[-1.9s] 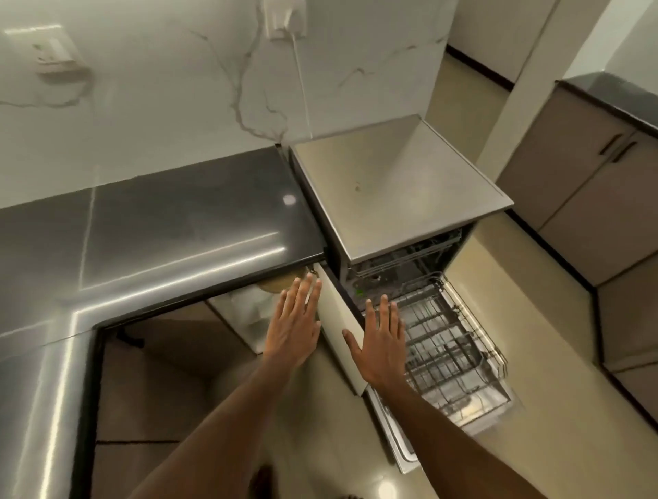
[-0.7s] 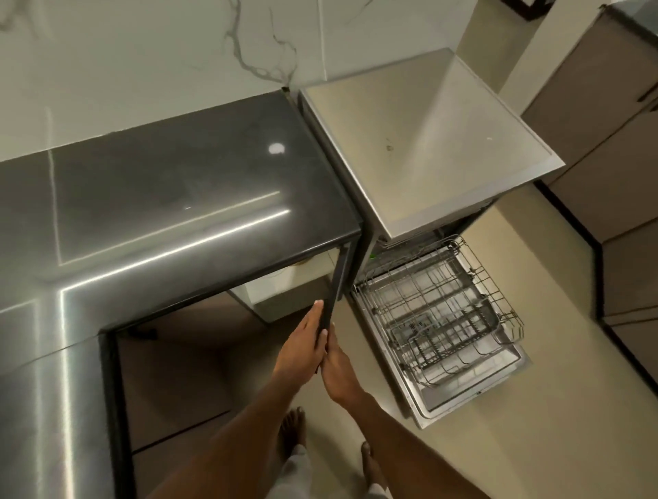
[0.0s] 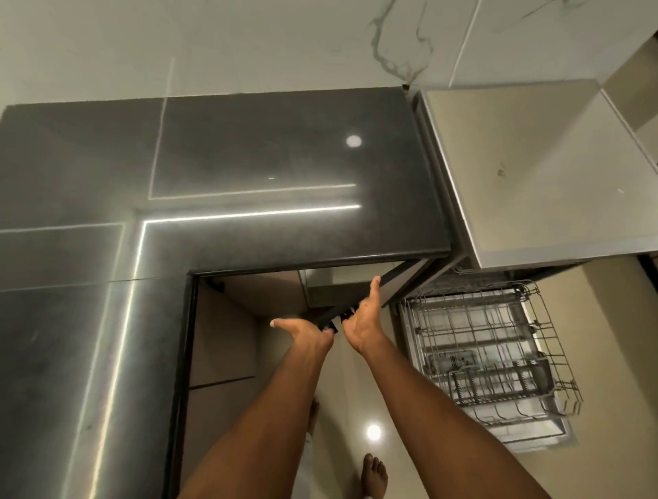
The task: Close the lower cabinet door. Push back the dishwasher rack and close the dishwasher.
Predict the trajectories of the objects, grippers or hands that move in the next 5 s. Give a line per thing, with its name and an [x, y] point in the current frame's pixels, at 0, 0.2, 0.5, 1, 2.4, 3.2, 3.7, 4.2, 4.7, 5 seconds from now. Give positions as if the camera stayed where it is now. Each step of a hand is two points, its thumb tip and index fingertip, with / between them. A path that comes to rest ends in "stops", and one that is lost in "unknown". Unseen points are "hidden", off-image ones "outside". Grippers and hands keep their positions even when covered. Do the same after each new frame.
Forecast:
brown cabinet door with black handle: [385, 291] [385, 282] [380, 281] [383, 283] [337, 291] stops
left hand: [278, 314]/[309, 322] [261, 297]/[300, 304] [250, 277]/[290, 285] [248, 258]/[279, 250] [462, 443]/[431, 392] outside outside [612, 456]/[581, 423] [526, 437]/[506, 416] [520, 428]/[509, 415]
right hand: [372, 277]/[352, 290] [365, 261]/[347, 276] [347, 241]/[335, 252] [344, 237]/[344, 248] [476, 439]/[497, 393] outside outside [632, 455]/[633, 418] [548, 438]/[550, 413] [539, 427]/[537, 417]

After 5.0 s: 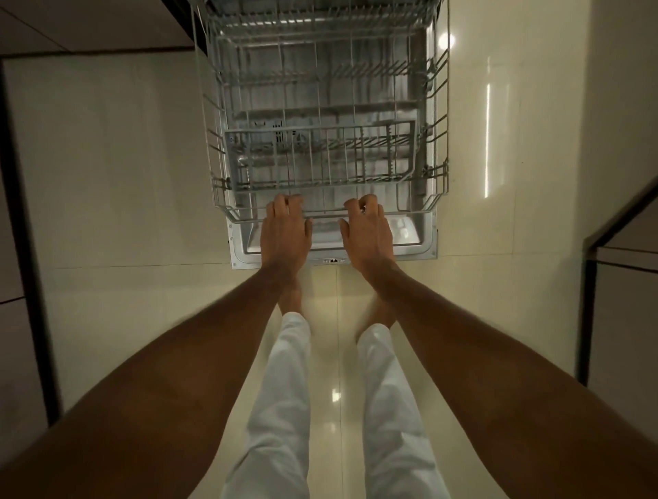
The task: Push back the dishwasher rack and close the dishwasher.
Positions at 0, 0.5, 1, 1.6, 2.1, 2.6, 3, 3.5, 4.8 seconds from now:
wire dishwasher rack with cutlery holder: [327, 108] [327, 108] [323, 45] [325, 37] outside outside outside stops
left hand: [310, 219]/[300, 200] [299, 208]/[299, 205] [295, 151]/[282, 147] [221, 117]/[272, 132] [216, 78]/[270, 106] [213, 6]/[266, 51] outside outside [314, 48]/[298, 4]
right hand: [345, 220]/[351, 207] [362, 207]/[354, 204] [360, 154]/[366, 136] [360, 131]/[362, 147] [360, 72]/[356, 87] outside/[362, 46] outside outside [332, 21]/outside

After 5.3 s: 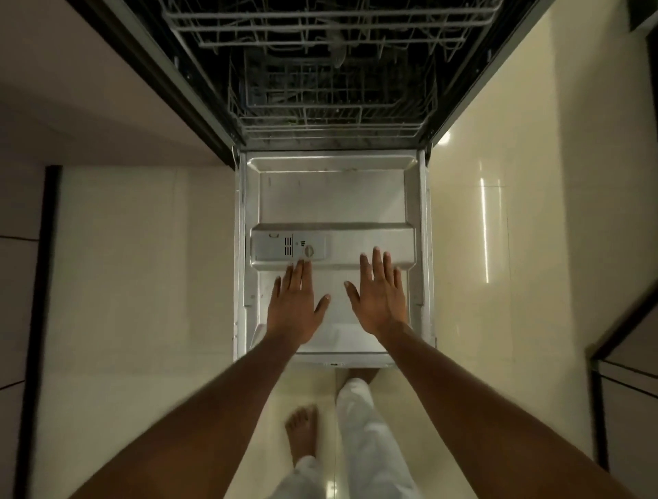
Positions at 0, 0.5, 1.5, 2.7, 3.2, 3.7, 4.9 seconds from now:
stainless steel dishwasher door: [333, 252] [333, 252] [334, 263] [331, 284] [328, 244] [326, 184] [317, 50]
left hand: [327, 294]/[304, 260] [312, 378]/[297, 365] [286, 358]/[299, 361] [239, 383]/[287, 375] [284, 328]/[270, 343] [276, 199]/[156, 78] outside
right hand: [350, 281]/[368, 254] [332, 381]/[352, 360] [355, 354]/[353, 357] [375, 378]/[369, 378] [388, 322]/[405, 338] [382, 182]/[476, 78] outside

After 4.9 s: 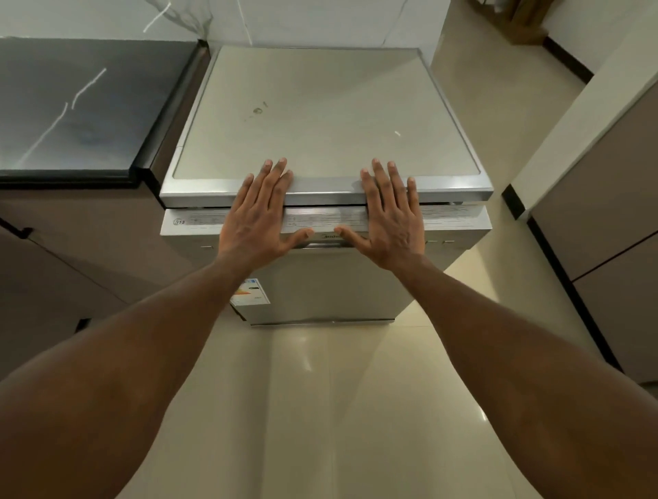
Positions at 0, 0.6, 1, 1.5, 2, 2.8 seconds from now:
stainless steel dishwasher door: [325, 265] [325, 254] [324, 256] [321, 255] [318, 252] [325, 234]
left hand: [310, 228]/[283, 169] [300, 207]/[285, 171] [289, 212]/[283, 171] [290, 209]/[284, 173] [292, 202]/[284, 173] [299, 203]/[287, 173]
right hand: [338, 225]/[371, 171] [349, 213]/[367, 177] [350, 213]/[367, 178] [349, 210]/[366, 179] [349, 204]/[366, 180] [347, 208]/[365, 186]

